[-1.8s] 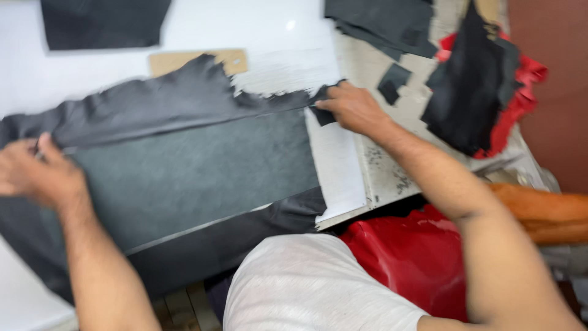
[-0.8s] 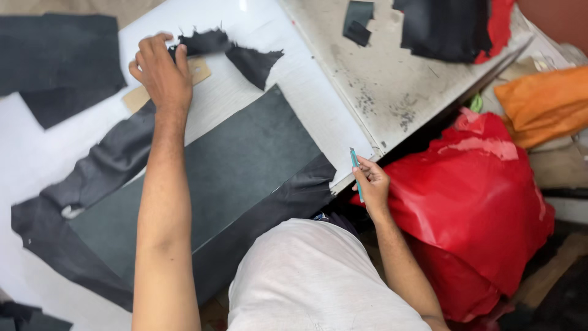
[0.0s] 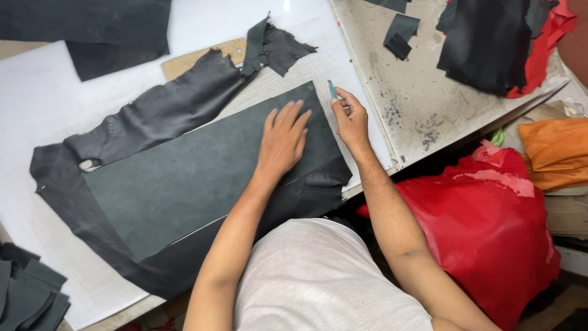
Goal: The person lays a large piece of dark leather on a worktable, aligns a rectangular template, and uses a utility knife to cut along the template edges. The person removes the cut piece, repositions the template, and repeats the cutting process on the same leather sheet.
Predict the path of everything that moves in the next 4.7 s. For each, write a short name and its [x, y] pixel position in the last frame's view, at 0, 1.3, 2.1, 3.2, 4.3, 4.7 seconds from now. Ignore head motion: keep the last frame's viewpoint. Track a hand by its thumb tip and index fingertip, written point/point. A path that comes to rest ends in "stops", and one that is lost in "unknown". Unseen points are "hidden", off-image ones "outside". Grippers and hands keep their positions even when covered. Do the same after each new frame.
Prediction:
teal utility knife: [334, 93] [339, 93] hidden hidden [311, 79] [253, 177]
grey-green leather panel: [210, 170] [210, 170] [210, 170] [230, 160] [236, 160] [257, 152]
left hand: [300, 133]/[303, 114] [314, 116]/[316, 97] [292, 100]/[289, 79] [265, 205]/[241, 182] [163, 238]/[148, 234] [160, 200]/[151, 202]
right hand: [333, 105]/[335, 92] [328, 100]/[336, 91] [287, 86]/[280, 75] [295, 81]/[291, 72] [287, 101]/[284, 92] [234, 195]/[230, 188]

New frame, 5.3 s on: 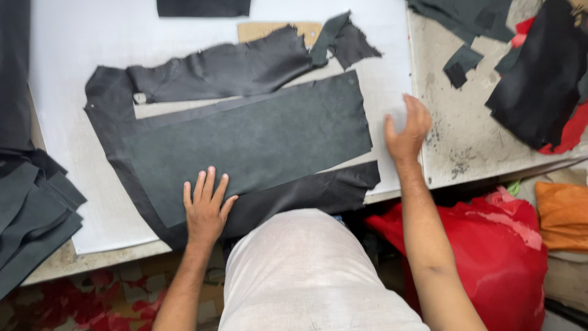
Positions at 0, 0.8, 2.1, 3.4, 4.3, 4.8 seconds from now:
teal utility knife: [343, 144] [409, 116] [409, 116] [409, 116] [422, 113] [416, 117]
grey-green leather panel: [253, 147] [287, 223] [239, 145] [237, 149] [229, 183] outside
left hand: [235, 195]/[223, 174] [190, 300]/[199, 268] [139, 173]/[124, 176] [141, 168]/[115, 179] [226, 164]/[213, 149] outside
right hand: [383, 122]/[397, 101] [362, 164]/[354, 155] [345, 138]/[354, 127] [339, 128]/[349, 110] [425, 126]/[429, 112] [397, 123]/[411, 104]

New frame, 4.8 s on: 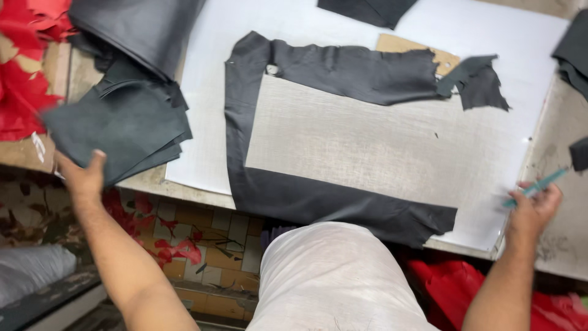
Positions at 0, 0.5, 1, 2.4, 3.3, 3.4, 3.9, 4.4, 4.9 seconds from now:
teal utility knife: [538, 186] [384, 123] [292, 105] [485, 142] [456, 89] [442, 73] [410, 126] [381, 155] [379, 146]
tan rectangular template: [419, 52] [419, 52] [419, 52] [419, 52] [419, 52] [419, 52] [366, 122] [346, 119] [345, 116]
grey-green leather panel: [115, 129] [128, 113] stops
ragged black leather strip: [372, 75] [372, 75] [372, 75] [414, 99] [386, 113] [398, 111] stops
large black leather sheet: [294, 198] [294, 198] [296, 207] [307, 171] stops
left hand: [100, 156]/[54, 148] [266, 64]/[251, 62] [255, 86]/[244, 92] [321, 88]/[317, 85] [397, 180]/[401, 138] [378, 168]/[377, 127] [297, 127]/[287, 103] [303, 123]/[306, 117] [307, 114]/[309, 109]
right hand: [517, 184]/[542, 172] [390, 132]/[379, 124] [291, 109]/[290, 89] [470, 150]/[482, 147] [461, 94]/[459, 80] [445, 79]/[451, 59] [398, 121]/[396, 120] [373, 150]/[378, 141] [368, 143]/[374, 129]

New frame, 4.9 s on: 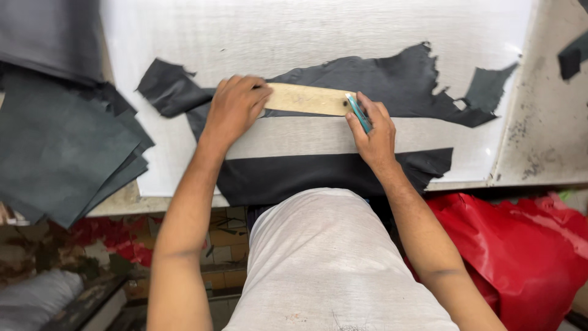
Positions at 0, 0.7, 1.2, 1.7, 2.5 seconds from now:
teal utility knife: [358, 113] [318, 77] [289, 51] [282, 87] hidden
tan rectangular template: [308, 99] [292, 103] [277, 120] [266, 111] [383, 113]
left hand: [268, 98]/[269, 91] [272, 100]/[279, 94] [329, 150]/[319, 120] [330, 154]/[318, 121] [363, 120]/[375, 104]
right hand: [344, 116]/[347, 99] [375, 133]/[357, 122] [281, 106]/[268, 104] [291, 94]/[277, 84] [381, 135]/[385, 120]

